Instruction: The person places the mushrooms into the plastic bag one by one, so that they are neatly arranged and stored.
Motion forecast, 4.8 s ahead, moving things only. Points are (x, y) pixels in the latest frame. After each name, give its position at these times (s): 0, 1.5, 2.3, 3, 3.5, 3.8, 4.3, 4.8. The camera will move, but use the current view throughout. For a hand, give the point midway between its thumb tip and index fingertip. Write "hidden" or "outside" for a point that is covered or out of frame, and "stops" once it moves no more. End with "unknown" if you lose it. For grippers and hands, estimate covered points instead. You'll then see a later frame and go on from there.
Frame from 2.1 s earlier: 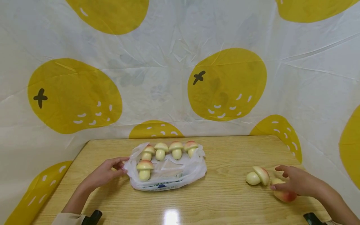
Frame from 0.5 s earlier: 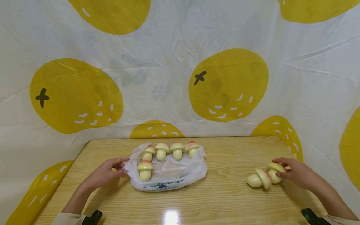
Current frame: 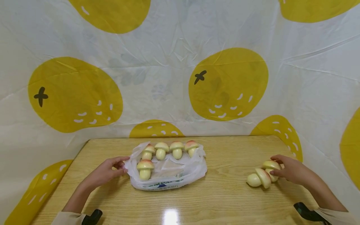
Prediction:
yellow toy mushroom with reddish cap: (272, 170) (265, 154) (241, 147) (221, 147) (210, 146) (201, 147) (189, 150) (179, 154)
right hand: (274, 165) (266, 150) (244, 144) (224, 145) (212, 143) (204, 144) (191, 147) (180, 152)

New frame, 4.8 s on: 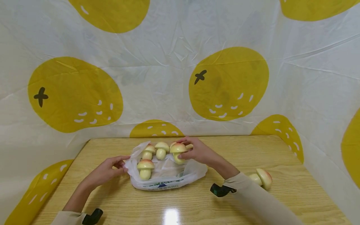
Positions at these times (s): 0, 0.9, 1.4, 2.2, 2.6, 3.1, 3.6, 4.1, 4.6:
yellow toy mushroom with reddish cap: (179, 153) (167, 162) (164, 166) stops
right hand: (180, 151) (168, 159) (164, 164) (164, 164) (165, 163) (172, 162) (190, 157) (215, 155) (237, 161)

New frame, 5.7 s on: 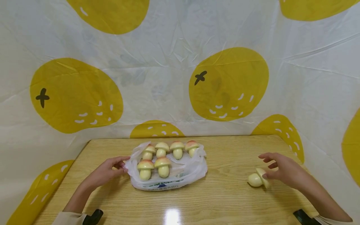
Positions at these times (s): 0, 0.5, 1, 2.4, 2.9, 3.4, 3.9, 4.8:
yellow toy mushroom with reddish cap: (259, 179) (254, 174) (251, 172) (241, 167) (225, 160) (208, 156) (195, 153) (179, 157)
right hand: (265, 167) (261, 170) (253, 168) (243, 163) (227, 156) (211, 153) (196, 150) (181, 155)

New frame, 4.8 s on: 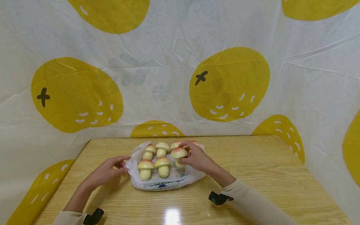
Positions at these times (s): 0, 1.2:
yellow toy mushroom with reddish cap: (179, 157) (180, 165)
right hand: (182, 155) (182, 163)

